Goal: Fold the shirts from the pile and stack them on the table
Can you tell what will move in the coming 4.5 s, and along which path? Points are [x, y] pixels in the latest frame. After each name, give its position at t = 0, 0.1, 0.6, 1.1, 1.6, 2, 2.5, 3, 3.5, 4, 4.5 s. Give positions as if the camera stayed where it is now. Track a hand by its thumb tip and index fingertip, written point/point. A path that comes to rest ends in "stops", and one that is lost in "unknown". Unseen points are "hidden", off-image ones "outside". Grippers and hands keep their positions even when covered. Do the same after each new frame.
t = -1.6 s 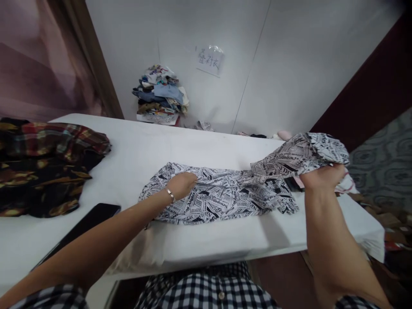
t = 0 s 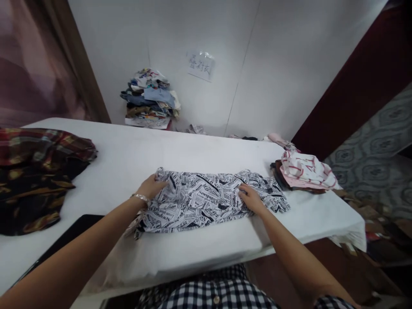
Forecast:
black and white newspaper-print shirt: [207, 200] [208, 201] [209, 200] [209, 199] [211, 200] [209, 197] [209, 195] [209, 195] [208, 195] [223, 196] [223, 196]
left hand: [166, 181]/[160, 177] [164, 182]/[158, 174] [178, 189]/[173, 188] [175, 186]/[168, 187] [171, 184]/[163, 183] [200, 194]/[198, 188] [201, 198]/[199, 196] [192, 204]/[196, 193] [192, 204]/[196, 192] [192, 205]/[197, 192] [196, 207]/[200, 196]
right hand: [241, 192]/[238, 187] [246, 186]/[243, 182] [247, 181]/[246, 174] [265, 178]/[264, 174] [272, 184]/[269, 181] [260, 181]/[255, 178] [249, 185]/[247, 177] [267, 194]/[268, 186] [278, 188]/[278, 189] [273, 193]/[270, 186] [249, 195]/[247, 182]

